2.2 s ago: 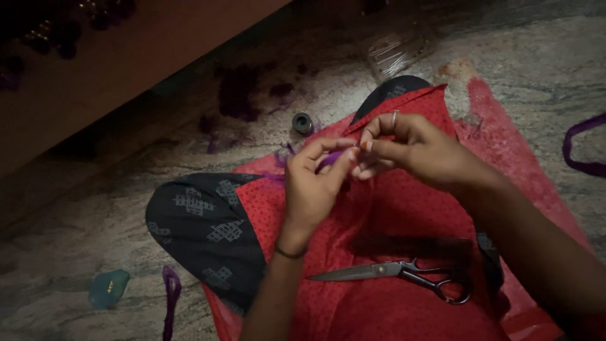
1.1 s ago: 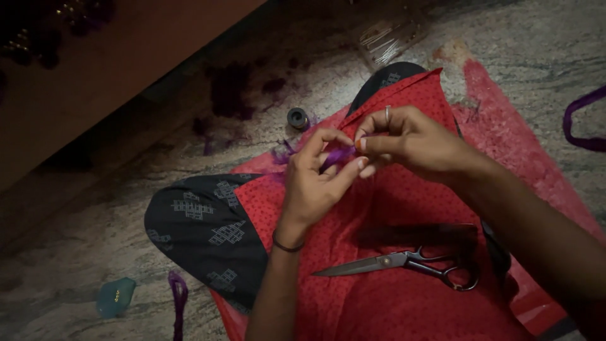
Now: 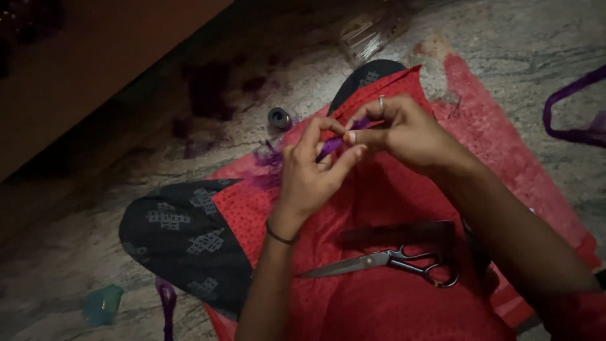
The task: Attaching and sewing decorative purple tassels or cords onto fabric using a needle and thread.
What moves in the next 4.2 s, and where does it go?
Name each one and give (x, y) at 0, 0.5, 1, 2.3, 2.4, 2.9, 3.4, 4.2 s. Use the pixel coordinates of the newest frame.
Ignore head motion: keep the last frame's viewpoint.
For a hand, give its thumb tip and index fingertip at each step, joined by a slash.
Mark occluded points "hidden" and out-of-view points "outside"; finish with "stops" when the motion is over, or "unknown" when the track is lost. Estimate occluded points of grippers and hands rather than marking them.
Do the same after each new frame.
purple silk thread bundle: (331, 146) (339, 141) (360, 136) (353, 150) (354, 151) (358, 139) (403, 115) (405, 148)
left hand: (358, 147)/(341, 128) (354, 131)/(350, 121) (349, 136)/(349, 137) (370, 201)/(368, 204) (380, 219)/(376, 223) (406, 293)/(404, 288) (313, 184)/(314, 177) (418, 113)/(422, 97)
right hand: (354, 136)/(346, 132) (370, 130)/(363, 134) (383, 148)/(378, 143) (384, 147)/(384, 141) (385, 150)/(384, 146) (390, 144)/(392, 141) (500, 96)/(501, 96) (474, 85)/(480, 76)

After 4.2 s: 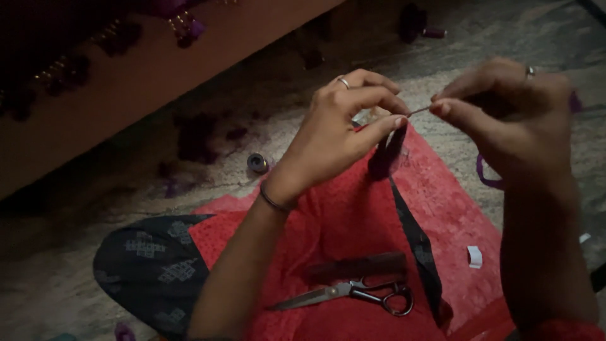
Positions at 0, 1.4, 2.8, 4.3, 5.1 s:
purple silk thread bundle: (388, 150) (421, 129) (358, 160) (348, 162) (344, 152)
sewing needle: (420, 110) hidden hidden hidden (303, 174)
brown comb: (355, 267) (355, 267) (439, 100) (419, 117) (415, 96)
left hand: (399, 121)/(402, 110) (438, 82)/(442, 79) (322, 182)/(326, 181) (307, 184)/(312, 181) (297, 185)/(301, 180)
right hand: (439, 102)/(443, 96) (450, 119)/(466, 100) (428, 128)/(423, 126) (415, 136)/(409, 130) (400, 133)/(398, 121)

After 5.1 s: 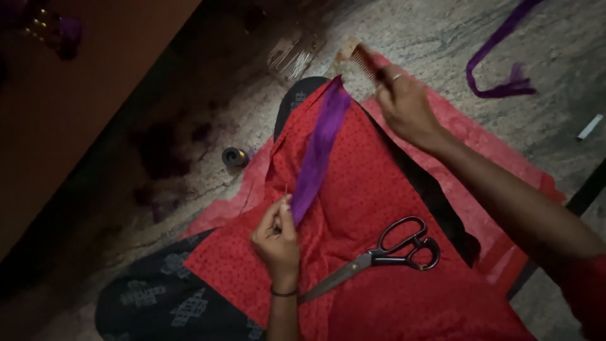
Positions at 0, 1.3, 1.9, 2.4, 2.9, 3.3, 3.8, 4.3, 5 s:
purple silk thread bundle: (320, 147) (318, 152) (318, 154) (320, 151) (318, 158) (315, 155) (318, 155) (313, 157) (312, 150)
sewing needle: (286, 189) (285, 194) (276, 197) (276, 199) (272, 200) (267, 200) (273, 196) (267, 200) (272, 198)
brown comb: (369, 64) (330, 111) hidden hidden (342, 79) (336, 124) (366, 78) (358, 111) (350, 48)
left hand: (282, 205)/(286, 196) (286, 205)/(290, 199) (277, 205)/(270, 186) (277, 208)/(258, 187) (274, 211)/(259, 190) (272, 208)/(260, 187) (273, 208)/(269, 190) (269, 206)/(270, 192) (273, 208)/(271, 196)
right hand: (377, 99)/(370, 84) (351, 132)/(351, 122) (358, 108)/(354, 105) (354, 104)/(363, 102) (357, 110)/(361, 107) (352, 137)/(348, 126) (371, 107)/(370, 105) (366, 142)/(365, 134) (364, 82)/(361, 72)

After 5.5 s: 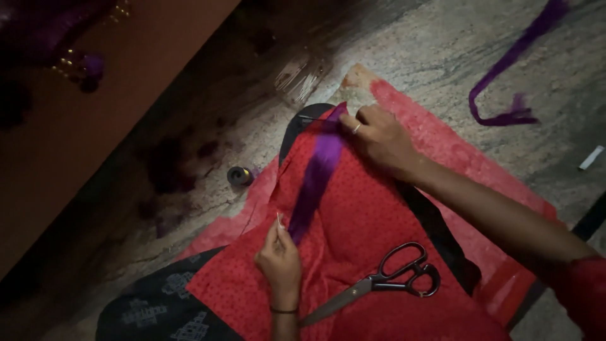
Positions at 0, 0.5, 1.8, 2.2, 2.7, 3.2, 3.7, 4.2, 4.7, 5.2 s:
purple silk thread bundle: (317, 175) (324, 175) (303, 187) (299, 190) (303, 191) (299, 195) (293, 190) (298, 196) (313, 177) (326, 156)
sewing needle: (278, 220) (276, 223) (257, 231) (255, 231) (255, 233) (261, 213) (250, 205) (255, 181) (266, 126) (287, 105)
brown comb: (324, 121) (375, 101) (393, 122) stops
black-handled tailor scissors: (368, 284) (368, 284) (421, 168) (390, 139) (417, 155) (405, 248) (409, 289) stops
small purple thread offcut: hidden hidden hidden hidden (322, 128) (322, 128) (389, 63) (399, 74) hidden hidden
left hand: (281, 226)/(278, 215) (280, 229)/(275, 217) (260, 233)/(253, 226) (258, 232)/(254, 227) (258, 235)/(255, 229) (258, 220)/(258, 208) (252, 214)/(253, 200) (275, 175)/(291, 174) (279, 163)/(275, 136) (276, 139)/(274, 130)
right hand: (354, 125)/(346, 112) (387, 119)/(387, 108) (438, 199)/(443, 200) (404, 173)/(424, 166) (438, 193)/(449, 184) (420, 249)/(400, 232) (362, 83)/(365, 72) (278, 167)/(258, 154) (263, 103)/(267, 103) (248, 64)/(258, 63)

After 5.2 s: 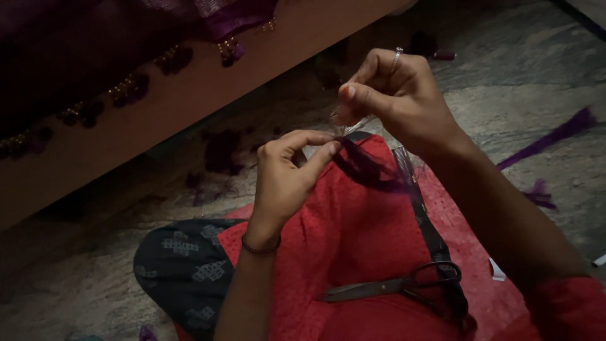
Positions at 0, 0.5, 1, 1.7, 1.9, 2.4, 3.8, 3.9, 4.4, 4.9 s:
purple silk thread bundle: (365, 168) (360, 164) (373, 111) (355, 95) (347, 96) (313, 89) (300, 95) (300, 95) (297, 99) (296, 90)
sewing needle: (358, 123) hidden hidden (343, 30) (339, 38) hidden hidden hidden hidden hidden
left hand: (334, 144)/(334, 139) (344, 147)/(341, 131) (370, 205)/(372, 204) (249, 51)/(245, 40) (257, 37)/(259, 29) (272, 44)/(276, 42) (283, 59)/(287, 57) stops
right hand: (349, 89)/(353, 92) (341, 79)/(347, 83) outside/(387, 8) (345, 46)/(339, 38) (344, 53)/(338, 48) (300, 56)/(293, 52) (297, 50)/(291, 46) (298, 50)/(290, 46) (290, 54)/(283, 50) (291, 51)/(285, 49)

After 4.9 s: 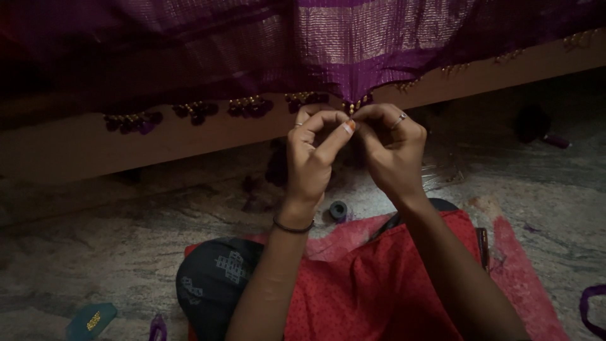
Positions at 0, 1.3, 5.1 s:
purple silk thread bundle: (352, 156) hidden (320, 136)
left hand: (348, 126)/(351, 124) (369, 138)/(375, 110) (314, 129)/(309, 112)
right hand: (359, 121)/(355, 118) (386, 114)/(382, 113) (525, 218)/(508, 219)

